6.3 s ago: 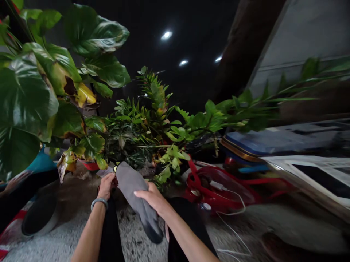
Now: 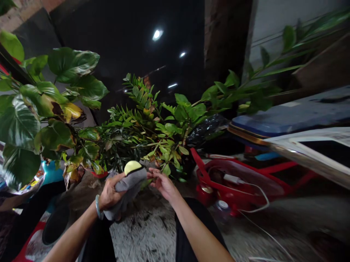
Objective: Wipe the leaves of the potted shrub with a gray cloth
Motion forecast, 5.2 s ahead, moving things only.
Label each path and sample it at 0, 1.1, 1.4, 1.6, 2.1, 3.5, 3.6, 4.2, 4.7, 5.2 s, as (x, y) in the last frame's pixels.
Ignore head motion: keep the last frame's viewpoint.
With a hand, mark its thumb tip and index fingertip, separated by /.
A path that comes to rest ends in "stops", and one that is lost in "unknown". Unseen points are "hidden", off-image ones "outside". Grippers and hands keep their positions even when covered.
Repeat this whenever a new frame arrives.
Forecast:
gray cloth with yellow underside: (127, 186) (125, 178) (122, 182) (122, 185) (105, 194) (110, 183) (119, 200) (129, 190) (132, 187) (131, 184)
left hand: (128, 185)/(127, 175) (128, 173)/(129, 161) (130, 174)/(131, 163) (121, 180)/(122, 169) (107, 180)/(105, 173) (111, 170)/(108, 167) (123, 183)/(121, 178) (129, 183)/(129, 175) (134, 179)/(138, 170) (132, 177)/(140, 169)

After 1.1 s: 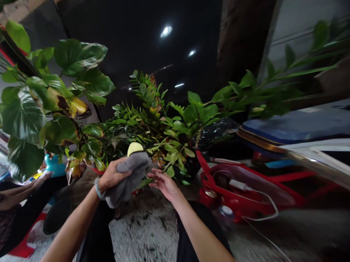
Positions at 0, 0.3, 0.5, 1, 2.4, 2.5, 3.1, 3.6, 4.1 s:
gray cloth with yellow underside: (129, 177) (125, 181) (125, 184) (107, 192) (112, 181) (121, 199) (132, 189) (136, 186) (134, 184)
left hand: (132, 172)/(133, 160) (134, 173)/(135, 163) (125, 179)/(126, 168) (110, 177)/(108, 171) (114, 168)/(111, 165) (126, 182)/(124, 177) (133, 183)/(132, 174) (138, 179)/(142, 170) (136, 176)/(143, 169)

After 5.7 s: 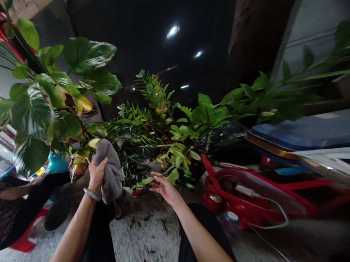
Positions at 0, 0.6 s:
gray cloth with yellow underside: (109, 170) (114, 179)
left hand: (108, 160)/(106, 157) (116, 165)/(113, 161)

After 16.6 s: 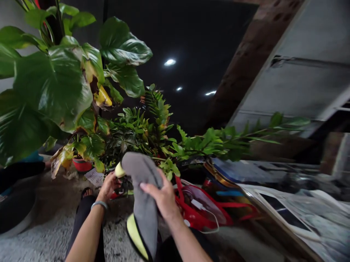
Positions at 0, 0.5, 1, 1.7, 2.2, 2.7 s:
gray cloth with yellow underside: (143, 200) (139, 202) (139, 194) (139, 174) (125, 168) (145, 162)
right hand: (140, 183)/(143, 169) (131, 183)/(133, 167) (136, 177)/(139, 162) (139, 165)/(143, 155) (123, 162)/(128, 149) (145, 158)/(152, 149)

